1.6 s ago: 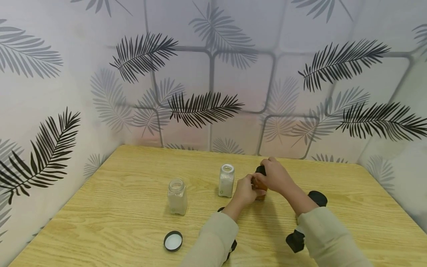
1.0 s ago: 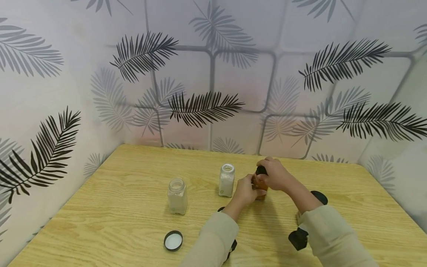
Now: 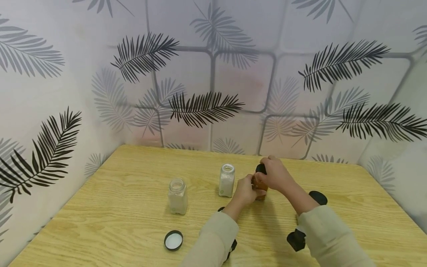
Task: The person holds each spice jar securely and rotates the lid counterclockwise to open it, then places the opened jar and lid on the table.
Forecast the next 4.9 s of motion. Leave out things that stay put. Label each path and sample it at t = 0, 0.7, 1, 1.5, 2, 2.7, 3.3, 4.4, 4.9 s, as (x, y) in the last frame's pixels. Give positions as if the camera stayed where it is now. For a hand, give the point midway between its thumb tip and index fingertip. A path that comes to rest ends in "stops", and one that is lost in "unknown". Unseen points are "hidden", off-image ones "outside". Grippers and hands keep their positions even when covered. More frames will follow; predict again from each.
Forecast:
black spice jar lid: (263, 170) (266, 168) (268, 167) (272, 172) (275, 189) (268, 214) (262, 219) stops
right hand: (256, 167) (259, 161) (261, 162) (265, 166) (268, 183) (263, 206) (257, 211) (258, 214) (260, 213)

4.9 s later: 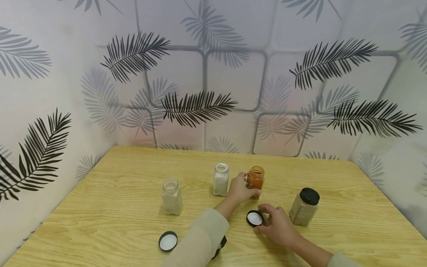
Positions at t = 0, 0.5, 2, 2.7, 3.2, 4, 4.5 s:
left hand: (252, 178) (249, 179) (274, 195) (290, 197) (297, 198) (299, 202) (299, 204)
right hand: (253, 212) (264, 198) (300, 189) stops

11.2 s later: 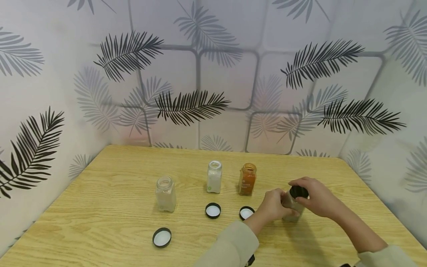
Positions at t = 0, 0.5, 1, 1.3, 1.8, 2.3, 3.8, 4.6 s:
black spice jar lid: (299, 192) (298, 191) (299, 191) (299, 192) (304, 188) (315, 195) (300, 243) (299, 245)
right hand: (286, 188) (287, 185) (287, 187) (287, 188) (291, 183) (303, 188) (295, 236) (294, 240)

